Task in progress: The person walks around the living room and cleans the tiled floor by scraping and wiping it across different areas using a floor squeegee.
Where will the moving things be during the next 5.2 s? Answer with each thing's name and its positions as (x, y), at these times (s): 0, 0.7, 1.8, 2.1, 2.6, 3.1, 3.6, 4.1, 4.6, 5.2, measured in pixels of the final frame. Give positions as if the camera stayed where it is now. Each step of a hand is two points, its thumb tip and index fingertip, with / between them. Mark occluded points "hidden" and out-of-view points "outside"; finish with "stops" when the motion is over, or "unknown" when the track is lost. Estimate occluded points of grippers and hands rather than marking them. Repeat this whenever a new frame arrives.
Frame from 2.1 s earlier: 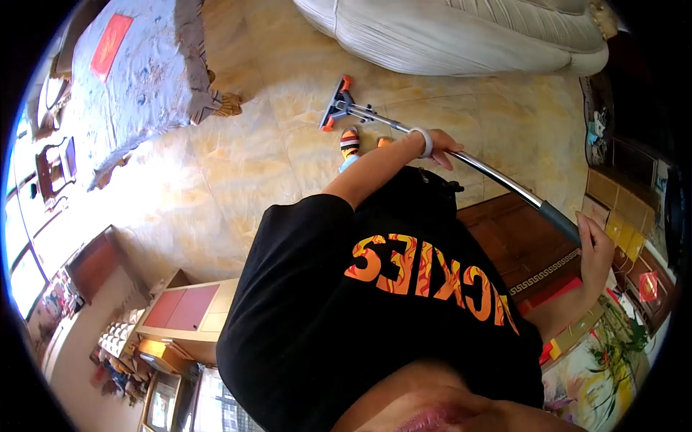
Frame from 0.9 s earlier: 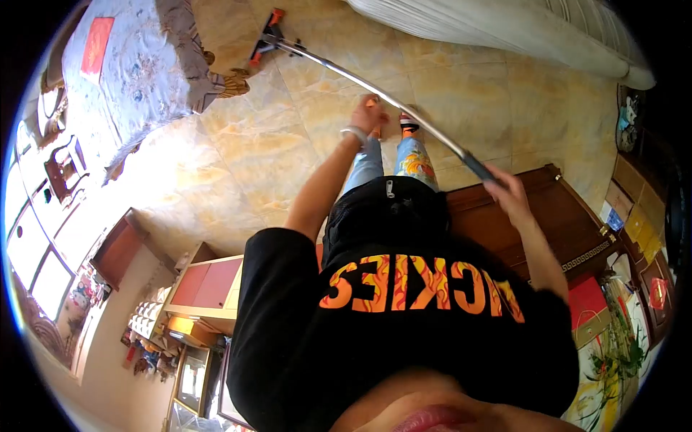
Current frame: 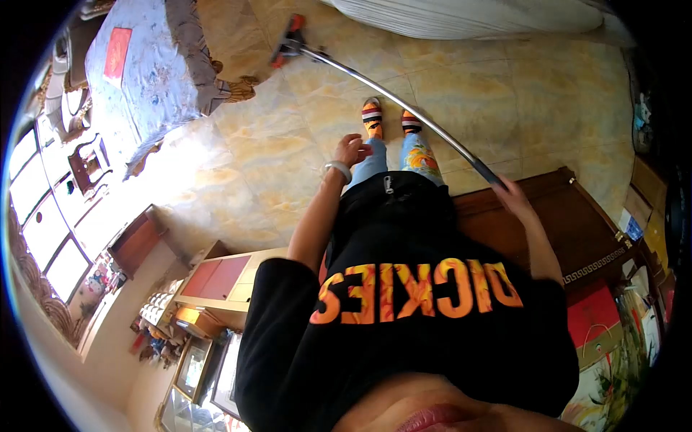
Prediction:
long-handled floor squeegee with orange head: (370, 83) (271, 24) (373, 105) (299, 29) outside (380, 83) (437, 94) (350, 27) (509, 78) (577, 117)
left hand: (359, 140)/(361, 136) (259, 131)/(264, 130) (286, 127)/(289, 126) (254, 137)/(257, 135) (234, 156)/(238, 155) (315, 107)/(317, 106) (412, 106)/(410, 103) (351, 40)/(355, 46) (510, 93)/(511, 101) (605, 144)/(603, 150)
right hand: (493, 186)/(491, 177) (353, 81)/(356, 69) (455, 280)/(458, 285) (388, 137)/(392, 139) (234, 14)/(242, 5) (491, 215)/(493, 199) (571, 200)/(569, 191) (461, 65)/(443, 49) (609, 173)/(601, 155) (666, 215)/(664, 204)

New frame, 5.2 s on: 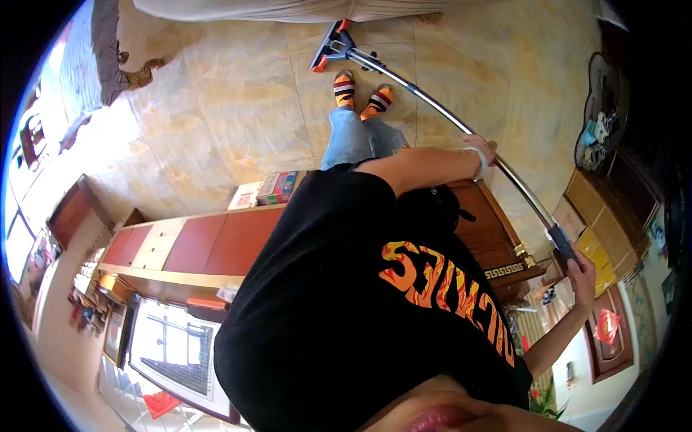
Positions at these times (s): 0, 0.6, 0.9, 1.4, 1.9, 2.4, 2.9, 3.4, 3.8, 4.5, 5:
long-handled floor squeegee with orange head: (438, 106) (279, 52) (217, 76) (375, 78) (384, 61) (194, 136) (315, 103) (324, 94) (143, 144) (302, 117) (282, 134)
left hand: (490, 144)/(487, 150) (308, 48)/(309, 53) (231, 74)/(225, 81) (452, 85)/(450, 91) (467, 55)/(457, 58) (221, 123)/(228, 119) (347, 94)/(358, 93) (355, 79)/(355, 83) (224, 152)/(230, 145) (348, 88)/(371, 89) (302, 112)/(308, 111)
right hand: (568, 257)/(570, 240) (413, 103)/(408, 87) (270, 97)/(268, 81) (545, 142)/(541, 126) (580, 103)/(576, 91) (243, 125)/(234, 114) (503, 122)/(489, 102) (521, 164)/(513, 140) (187, 124)/(184, 115) (526, 132)/(506, 99) (460, 132)/(444, 102)

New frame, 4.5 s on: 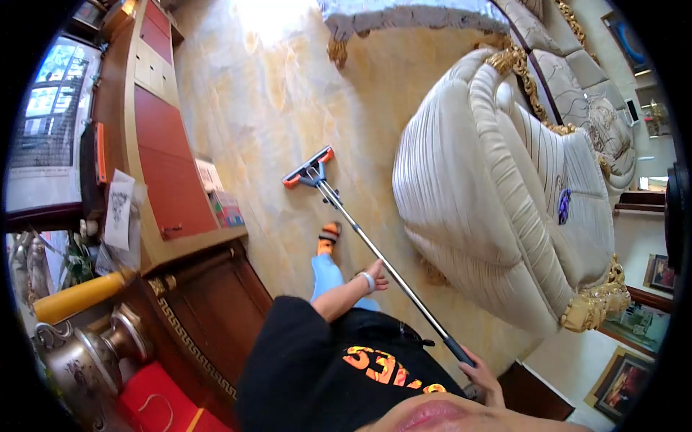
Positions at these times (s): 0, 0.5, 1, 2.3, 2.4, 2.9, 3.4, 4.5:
long-handled floor squeegee with orange head: (370, 244) (337, 225) (252, 145) (314, 219) (320, 212) (319, 222) (273, 204) (389, 326)
left hand: (383, 260)/(384, 275) (353, 233)/(350, 236) (277, 224)/(286, 226) (321, 216)/(317, 215) (321, 206)/(315, 205) (319, 214)/(310, 217) (271, 189)/(267, 189) (416, 326)/(411, 330)
right hand: (460, 366)/(461, 348) (438, 343)/(440, 326) (284, 177)/(285, 165) (411, 288)/(411, 270) (417, 270)/(416, 254) (404, 286)/(404, 272) (322, 266)/(319, 247) (503, 393)/(502, 380)

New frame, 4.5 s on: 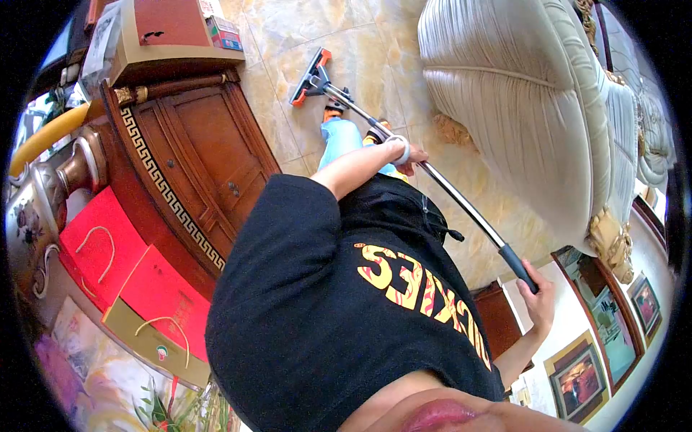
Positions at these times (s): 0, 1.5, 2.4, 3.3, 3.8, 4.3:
long-handled floor squeegee with orange head: (389, 136) (427, 262) (401, 289) (297, 208) (302, 252) (360, 311)
left hand: (421, 159)/(414, 164) (443, 231)/(437, 232) (406, 234)/(404, 227) (299, 155)/(292, 140) (310, 191)/(301, 182) (360, 252)/(352, 248)
right hand: (522, 281)/(526, 260) (497, 341)/(504, 331) (451, 379)/(459, 374) (330, 311)/(322, 299) (346, 355)/(337, 349) (411, 395)/(409, 384)

